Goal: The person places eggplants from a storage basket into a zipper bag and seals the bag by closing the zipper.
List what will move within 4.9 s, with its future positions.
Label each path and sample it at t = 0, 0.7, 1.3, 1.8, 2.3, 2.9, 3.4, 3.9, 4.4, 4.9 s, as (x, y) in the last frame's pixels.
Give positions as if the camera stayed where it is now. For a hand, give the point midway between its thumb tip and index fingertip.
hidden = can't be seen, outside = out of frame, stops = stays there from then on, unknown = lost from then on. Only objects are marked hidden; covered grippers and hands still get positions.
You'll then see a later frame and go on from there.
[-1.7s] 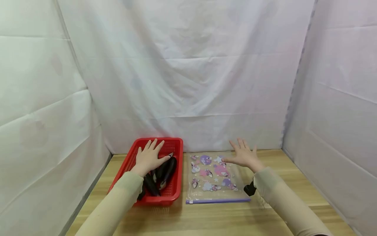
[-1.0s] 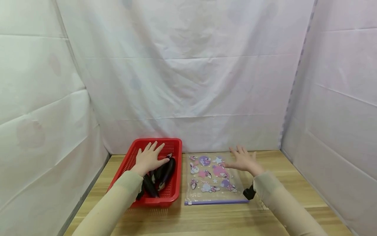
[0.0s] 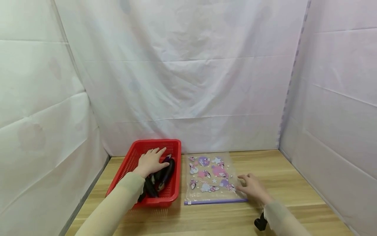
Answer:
left hand: (166, 157) (166, 158) (168, 162) (167, 162) (165, 163) (166, 169) stops
right hand: (238, 184) (238, 188) (239, 191) (239, 194) (239, 195) (240, 199) stops

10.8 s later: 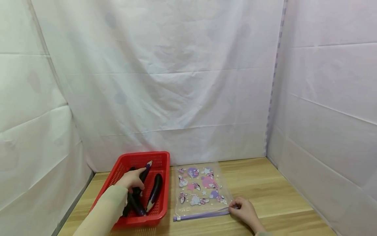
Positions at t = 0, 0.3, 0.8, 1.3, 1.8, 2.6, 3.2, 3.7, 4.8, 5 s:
dark purple eggplant: (141, 178) (141, 178) (142, 176) (147, 173) (150, 172) (154, 171) (155, 170) (156, 171) (161, 170) (159, 170)
left hand: (144, 179) (142, 179) (144, 177) (149, 176) (152, 174) (156, 173) (158, 171) (158, 172) (164, 171) (163, 171)

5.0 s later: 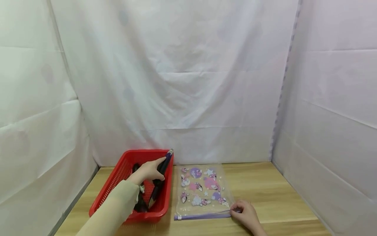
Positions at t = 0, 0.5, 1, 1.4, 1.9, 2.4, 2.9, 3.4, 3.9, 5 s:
dark purple eggplant: (162, 168) (162, 167) (164, 168) (166, 170) (171, 172) (173, 174) (176, 175) (179, 179) (184, 180) (190, 189)
left hand: (165, 169) (164, 167) (165, 169) (168, 171) (173, 175) (175, 176) (177, 177) (181, 181) (186, 184) (193, 192)

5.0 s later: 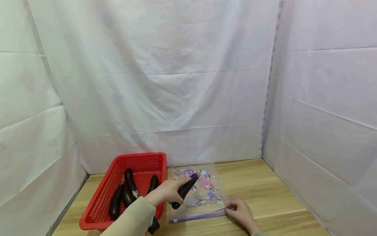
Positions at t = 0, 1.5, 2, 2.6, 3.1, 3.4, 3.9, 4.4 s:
dark purple eggplant: (185, 189) (196, 204) (201, 213) (205, 219) stops
left hand: (188, 193) (198, 209) (203, 218) (206, 226) stops

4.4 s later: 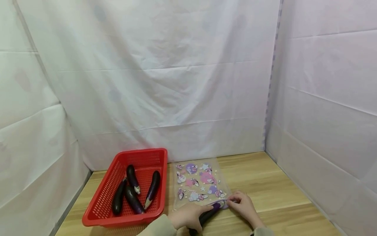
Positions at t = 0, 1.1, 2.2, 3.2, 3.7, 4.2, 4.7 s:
dark purple eggplant: (207, 215) (209, 214) (211, 211) (214, 207) (215, 208) (216, 207) (218, 205)
left hand: (208, 223) (211, 221) (212, 218) (216, 215) (219, 216) (218, 221) (218, 218)

